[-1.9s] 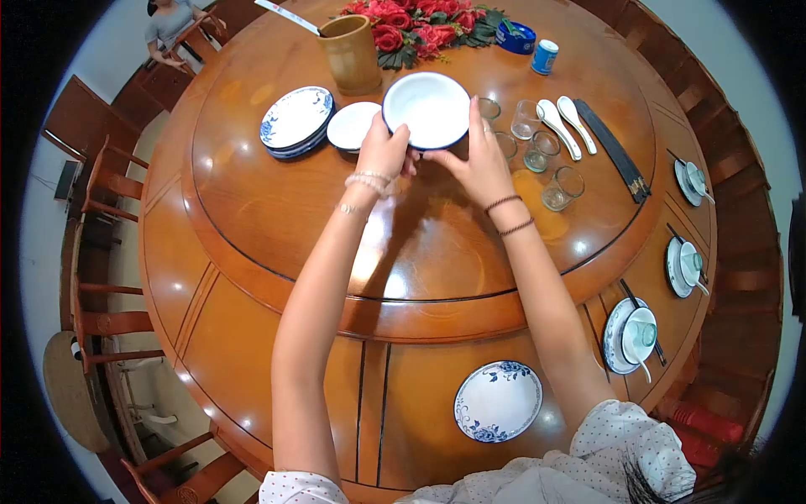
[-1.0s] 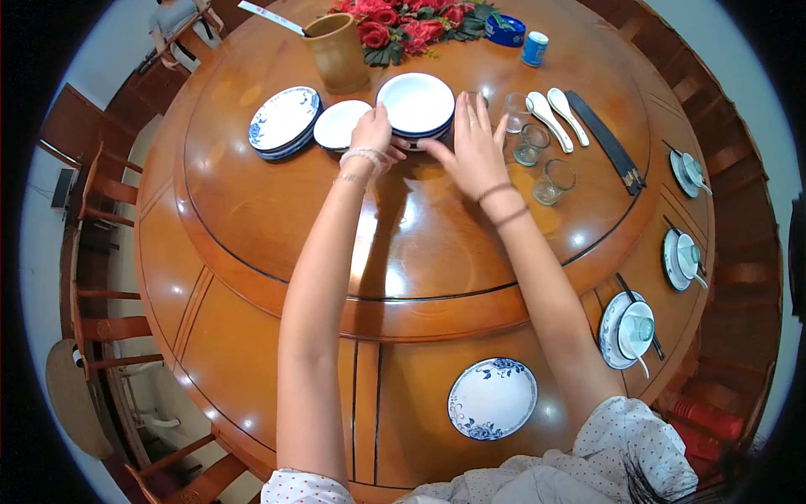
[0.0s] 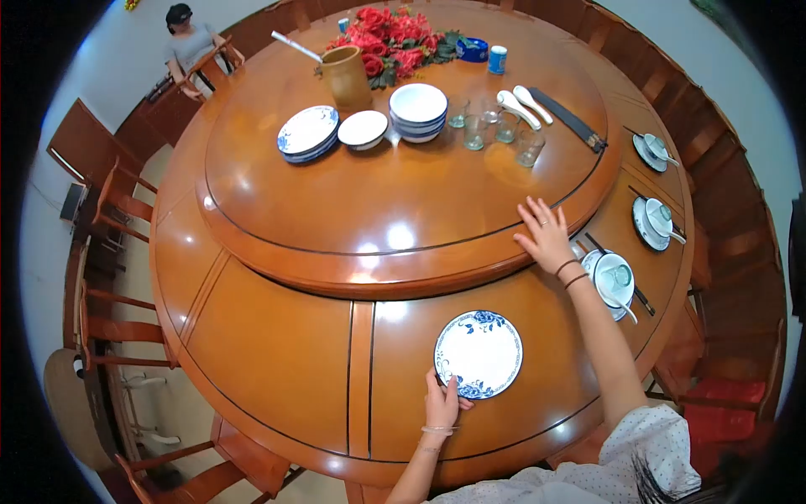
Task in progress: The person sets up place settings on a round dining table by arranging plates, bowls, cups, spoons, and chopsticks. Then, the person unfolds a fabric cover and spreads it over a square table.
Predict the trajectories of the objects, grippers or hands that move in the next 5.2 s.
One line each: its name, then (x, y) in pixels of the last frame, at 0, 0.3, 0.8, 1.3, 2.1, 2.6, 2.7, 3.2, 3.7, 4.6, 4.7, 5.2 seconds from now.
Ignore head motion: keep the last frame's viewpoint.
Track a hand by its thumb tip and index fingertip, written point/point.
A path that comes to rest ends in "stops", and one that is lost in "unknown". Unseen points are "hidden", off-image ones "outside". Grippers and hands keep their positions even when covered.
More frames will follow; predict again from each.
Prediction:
blue and white floral plate: (479, 355) (430, 363) (325, 183) (342, 132) (360, 134) stops
pair of black chopsticks: (623, 272) (623, 272) (623, 272) (623, 272) (623, 272) (623, 272) (623, 272) (623, 272) (623, 272) (612, 265) (622, 259) (663, 208)
left hand: (455, 380)/(444, 370) (402, 392)/(391, 380) (296, 205)/(291, 197) (315, 146)/(318, 145) (337, 147)/(330, 151) (354, 209)/(328, 196) (363, 255)/(345, 238) (560, 360)/(550, 350) (654, 322)/(643, 316) (657, 319)/(650, 322) (654, 318)/(647, 324) (626, 303)/(616, 312)
right hand: (518, 238)/(523, 207) (539, 228)/(545, 200) (347, 216)/(377, 164) (353, 159)/(386, 117) (367, 159)/(401, 122) (367, 166)/(403, 123) (375, 175)/(410, 131) (419, 305)/(426, 245) (708, 265)/(699, 247) (636, 296)/(626, 274) (643, 285)/(633, 266) (687, 230)/(673, 229)

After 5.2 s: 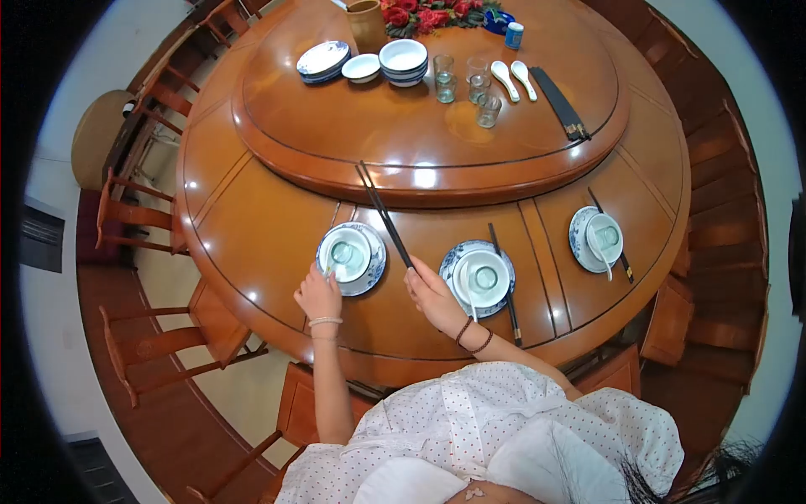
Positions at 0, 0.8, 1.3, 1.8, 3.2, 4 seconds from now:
pair of black chopsticks: (385, 215) (569, 118) (564, 88) (562, 104) hidden hidden
white ceramic spoon: (330, 265) (504, 98) (533, 64) (512, 65) (495, 73) (495, 73)
left hand: (332, 275)/(314, 267) (509, 128)/(497, 126) (543, 80)/(528, 79) (523, 78)/(507, 77) (474, 238)/(473, 219) (331, 267)/(328, 262)
right hand: (408, 273)/(399, 256) (583, 154)/(582, 146) (576, 107)/(576, 104) (572, 110)/(570, 103) (577, 128)/(579, 126) (338, 280)/(329, 248)

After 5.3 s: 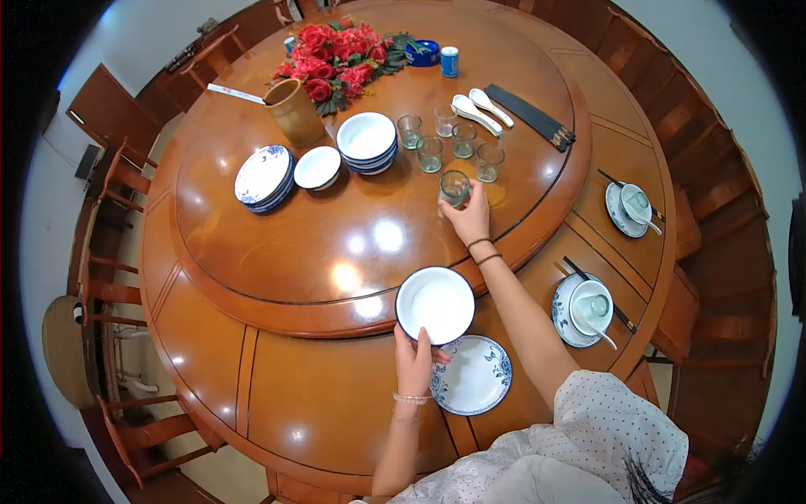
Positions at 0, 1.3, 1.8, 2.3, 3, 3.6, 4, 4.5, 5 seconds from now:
small clear glass: (455, 190) (508, 132) stops
white bowl with blue rim: (435, 306) (387, 287) (352, 161) (359, 150) (372, 148) (375, 142) stops
blue and white floral plate: (471, 375) (471, 375) (471, 375) (471, 375) (471, 375) (471, 375) (463, 381) (400, 381) (305, 191)
left hand: (421, 330)/(417, 320) (373, 312)/(373, 302) (340, 179)/(336, 171) (348, 164)/(339, 161) (360, 159)/(361, 163) (382, 268)/(383, 256) (444, 413)/(431, 404) (382, 415)/(366, 400) (278, 212)/(272, 200)
right hand: (442, 201)/(463, 182) (488, 234)/(487, 215) (360, 193)/(392, 147) (374, 177)/(394, 137) (384, 176)/(397, 135) (402, 188)/(401, 157) (436, 218)/(431, 193) (451, 381)/(447, 339) (331, 223)/(345, 176)

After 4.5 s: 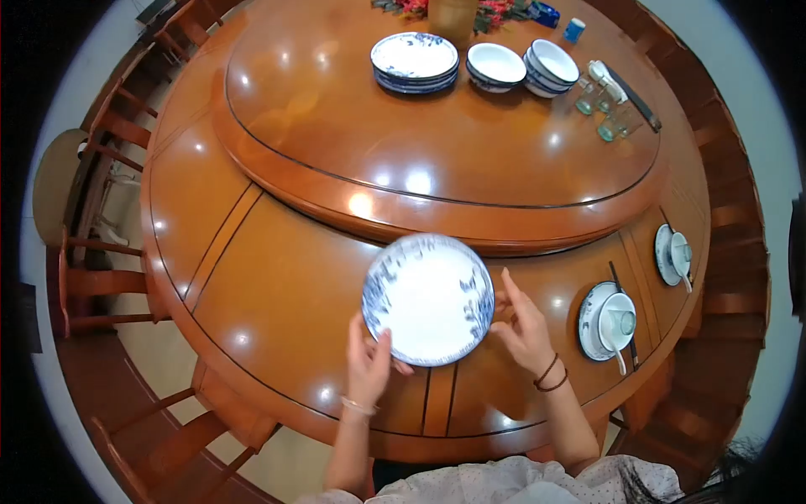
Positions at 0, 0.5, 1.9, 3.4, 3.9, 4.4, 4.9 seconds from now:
blue and white floral plate: (427, 300) (415, 61) (406, 36) stops
pair of black chopsticks: (626, 314) (626, 314) (626, 314) (681, 284) (684, 266) (704, 204) (684, 176)
white ceramic spoon: (617, 350) (617, 350) (617, 350) (659, 305) (607, 190) (596, 190) (655, 167)
left hand: (389, 332)/(374, 307) (379, 60)/(375, 51) (359, 289)/(364, 298) (667, 330)/(656, 329) (622, 208)/(614, 200) (611, 209)/(592, 205) (663, 200)/(659, 206)
right hand: (487, 323)/(506, 272) (432, 98)/(465, 66) (456, 194)/(455, 179) (688, 323)/(688, 305) (693, 299)/(691, 283) (712, 243)/(709, 231) (699, 214)/(695, 203)

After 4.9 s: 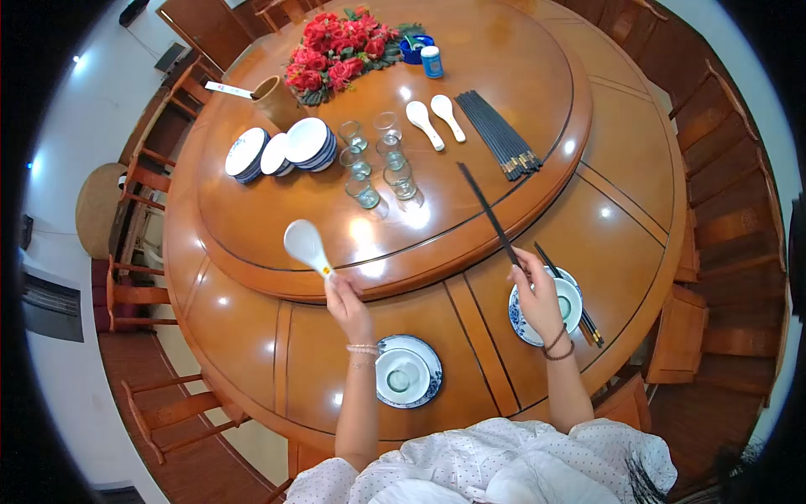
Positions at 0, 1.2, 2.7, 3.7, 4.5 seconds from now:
pair of black chopsticks: (490, 214) (490, 161) (485, 167) hidden hidden
white ceramic spoon: (309, 248) (417, 120) (410, 125) stops
small clear glass: (398, 379) (398, 379) (398, 379) (406, 377) (319, 306)
white ceramic bowl: (402, 374) (402, 374) (402, 374) (408, 364) (277, 358)
left hand: (336, 277)/(351, 281) (426, 138)/(412, 140) (419, 206)/(408, 194) (397, 375)/(400, 370) (268, 369)/(271, 360)
right hand: (516, 269)/(513, 251) (494, 162)/(497, 152) (481, 178)/(483, 155) (403, 395)/(401, 367) (325, 309)/(326, 294)

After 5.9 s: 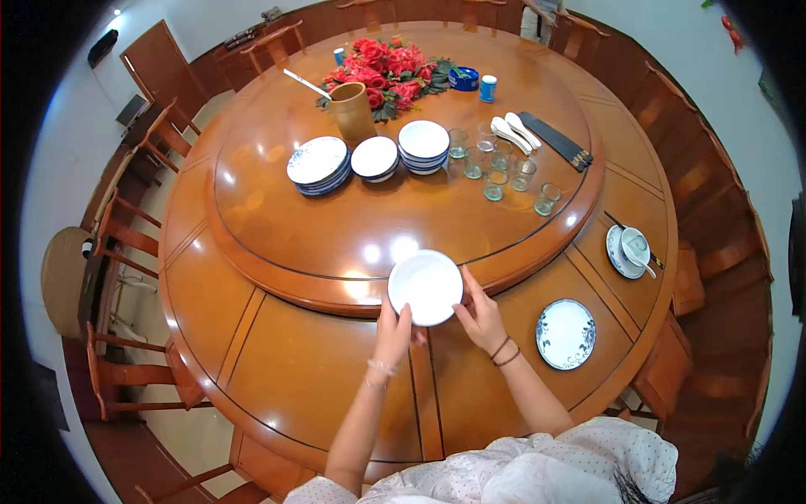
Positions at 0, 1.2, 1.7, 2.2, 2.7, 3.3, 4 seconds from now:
white ceramic bowl: (424, 287) (400, 152) (403, 154) stops
left hand: (406, 304)/(404, 297) (389, 162)/(376, 162) (394, 156)/(390, 166) (393, 161)/(394, 164) (392, 167)/(399, 175) (427, 306)/(416, 279) (526, 373)/(512, 353)
right hand: (454, 306)/(469, 267) (407, 189)/(426, 156) (418, 188)/(430, 155) (418, 187)/(430, 154) (419, 189)/(430, 155) (435, 196)/(442, 167) (463, 187)/(469, 161)

